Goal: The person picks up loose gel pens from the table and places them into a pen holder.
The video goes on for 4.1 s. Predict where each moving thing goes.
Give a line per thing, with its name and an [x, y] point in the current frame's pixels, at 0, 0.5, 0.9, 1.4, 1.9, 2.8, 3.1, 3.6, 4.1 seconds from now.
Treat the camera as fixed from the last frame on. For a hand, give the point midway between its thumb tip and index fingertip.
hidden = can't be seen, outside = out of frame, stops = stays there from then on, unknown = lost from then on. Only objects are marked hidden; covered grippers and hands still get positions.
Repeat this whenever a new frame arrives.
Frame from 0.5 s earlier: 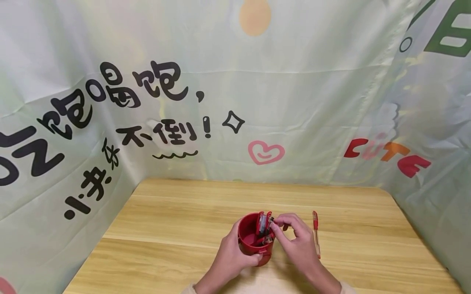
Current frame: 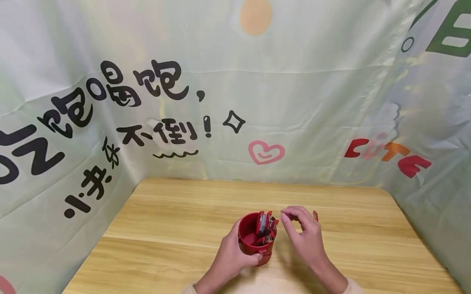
red gel pen with clear barrel: [316, 227] [316, 227] [316, 227] [316, 227] [319, 235] [317, 233] [316, 226] [306, 215] [296, 204]
right hand: [286, 216] [301, 208] [312, 211] [318, 221] [318, 224] [316, 215] [312, 208] [304, 195] [297, 185]

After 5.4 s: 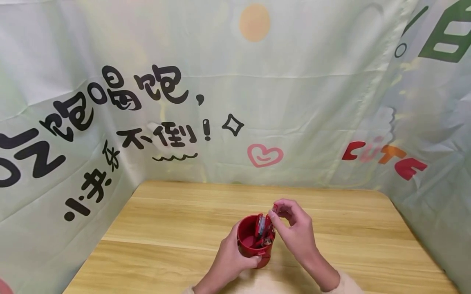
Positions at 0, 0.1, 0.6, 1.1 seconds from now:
right hand: [276, 212] [276, 213] [273, 218] [271, 222]

